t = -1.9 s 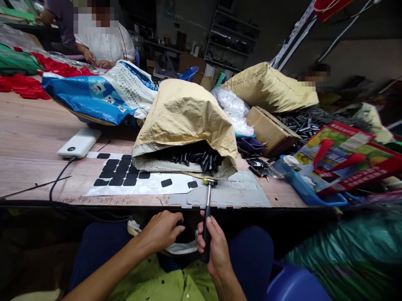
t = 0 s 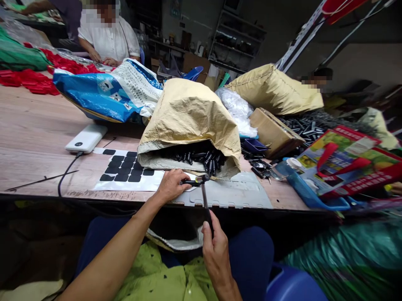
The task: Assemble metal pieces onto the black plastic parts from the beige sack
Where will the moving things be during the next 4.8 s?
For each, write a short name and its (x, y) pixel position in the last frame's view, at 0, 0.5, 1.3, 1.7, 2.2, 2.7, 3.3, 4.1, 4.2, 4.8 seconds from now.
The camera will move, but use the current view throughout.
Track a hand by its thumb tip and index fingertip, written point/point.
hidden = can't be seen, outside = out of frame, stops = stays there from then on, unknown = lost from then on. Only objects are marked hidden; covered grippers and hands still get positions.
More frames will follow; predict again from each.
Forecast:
small mallet with black handle: (206, 209) (206, 211) (211, 218) (211, 219) (211, 219) (211, 218) (210, 217) (206, 205) (201, 206) (209, 216)
black plastic part: (191, 183) (191, 182) (191, 182) (193, 223) hidden hidden hidden hidden hidden hidden
left hand: (189, 185)/(190, 181) (189, 185)/(189, 181) (189, 185)/(189, 182) (186, 222)/(188, 223) (194, 219)/(193, 220) (216, 168)/(208, 170) (190, 185)/(190, 181) stops
right hand: (204, 223)/(206, 209) (203, 219)/(202, 211) (212, 218)/(204, 214) (212, 219)/(204, 216) (212, 219)/(204, 216) (212, 219)/(204, 216) (207, 219)/(205, 212) (204, 217)/(207, 204) (201, 218)/(203, 205) (208, 214)/(205, 212)

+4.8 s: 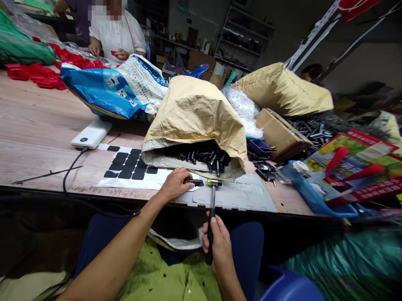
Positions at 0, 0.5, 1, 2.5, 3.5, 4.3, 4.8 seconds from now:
small mallet with black handle: (212, 217) (212, 219) (212, 219) (212, 218) (209, 209) (216, 218) (216, 219)
black plastic part: hidden hidden hidden (192, 179) (194, 182) (193, 182) (190, 222)
left hand: (192, 183)/(192, 181) (198, 189)/(198, 189) (173, 219)/(171, 221) (194, 183)/(195, 177) (192, 185)/(193, 181) (192, 184)/(192, 180) (190, 221)/(187, 221)

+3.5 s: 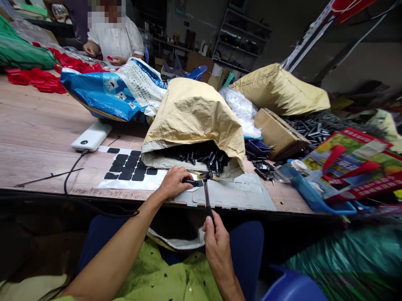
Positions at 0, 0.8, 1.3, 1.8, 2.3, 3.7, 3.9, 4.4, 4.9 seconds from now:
small mallet with black handle: (209, 209) (215, 217) (214, 218) (213, 218) (213, 218) (216, 209) (214, 208) (205, 208) (219, 205)
black plastic part: (193, 182) (192, 182) (190, 222) hidden hidden hidden hidden hidden hidden
left hand: (191, 186)/(192, 181) (191, 184)/(191, 181) (190, 222)/(187, 221) (214, 183)/(210, 185) (218, 173)/(211, 172) (193, 186)/(193, 181) stops
right hand: (205, 217)/(203, 211) (215, 216)/(209, 215) (216, 216)/(209, 215) (216, 216)/(208, 216) (216, 216)/(208, 216) (215, 216)/(210, 211) (213, 218)/(214, 207) (204, 218)/(204, 206) (221, 217)/(221, 201)

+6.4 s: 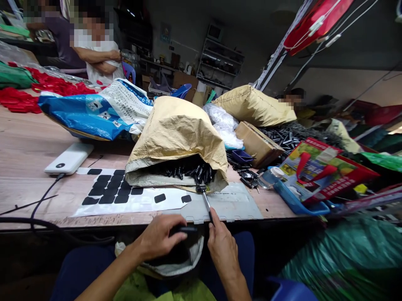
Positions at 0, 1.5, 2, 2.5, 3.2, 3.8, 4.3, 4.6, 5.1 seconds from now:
small mallet with black handle: (209, 212) (211, 217) (211, 217) (211, 217) hidden hidden (210, 202) (212, 200) (213, 200)
black plastic part: hidden hidden hidden hidden hidden hidden (161, 183) (157, 185) (180, 204)
left hand: (183, 233)/(184, 229) (173, 157)/(169, 144) (183, 143)/(180, 134) unknown
right hand: (213, 227)/(211, 209) (204, 173)/(203, 167) unknown

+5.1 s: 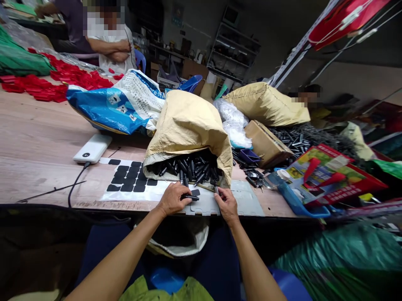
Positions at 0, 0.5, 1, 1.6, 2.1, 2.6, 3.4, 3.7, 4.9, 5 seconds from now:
small mallet with black handle: (219, 196) (219, 194) (217, 194) (216, 206) (206, 214) (204, 212) (222, 197) stops
black plastic part: (190, 197) (191, 198) (191, 198) (191, 197) (189, 198) (189, 197) (189, 199) (187, 232) hidden hidden
left hand: (190, 199)/(191, 197) (191, 201)/(193, 196) (192, 203)/(192, 196) (192, 202)/(191, 197) (191, 201)/(192, 197) (191, 200)/(192, 198) (189, 203)/(190, 199) (186, 230)/(188, 228) (191, 200)/(189, 198) (192, 201)/(190, 199)
right hand: (216, 193)/(215, 188) (217, 193)/(215, 188) (215, 194)/(214, 188) (218, 211)/(215, 205) (211, 220)/(208, 204) (208, 219)/(204, 204) (220, 198)/(217, 194) stops

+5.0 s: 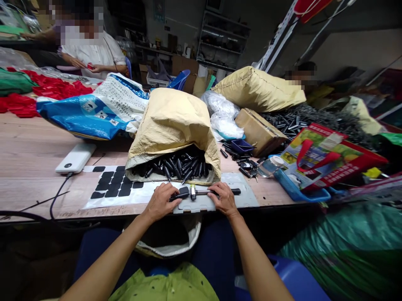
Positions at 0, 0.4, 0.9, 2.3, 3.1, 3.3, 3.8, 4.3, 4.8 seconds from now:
small mallet with black handle: (214, 192) (211, 194) (203, 208) (216, 193) stops
black plastic part: (180, 196) (178, 195) (179, 197) (178, 200) (173, 235) hidden hidden hidden hidden
black plastic part: hidden hidden hidden hidden hidden hidden (165, 171) (170, 187) (174, 195)
left hand: (179, 199)/(178, 196) (179, 199)/(179, 195) (179, 201)/(180, 196) (178, 204)/(178, 199) (171, 238)/(173, 235) (163, 238)/(166, 234) (169, 174)/(166, 179) (169, 191)/(168, 188) (174, 198)/(174, 194)
right hand: (210, 192)/(208, 190) (210, 195)/(207, 192) (204, 212)/(200, 198) (211, 196)/(209, 191) stops

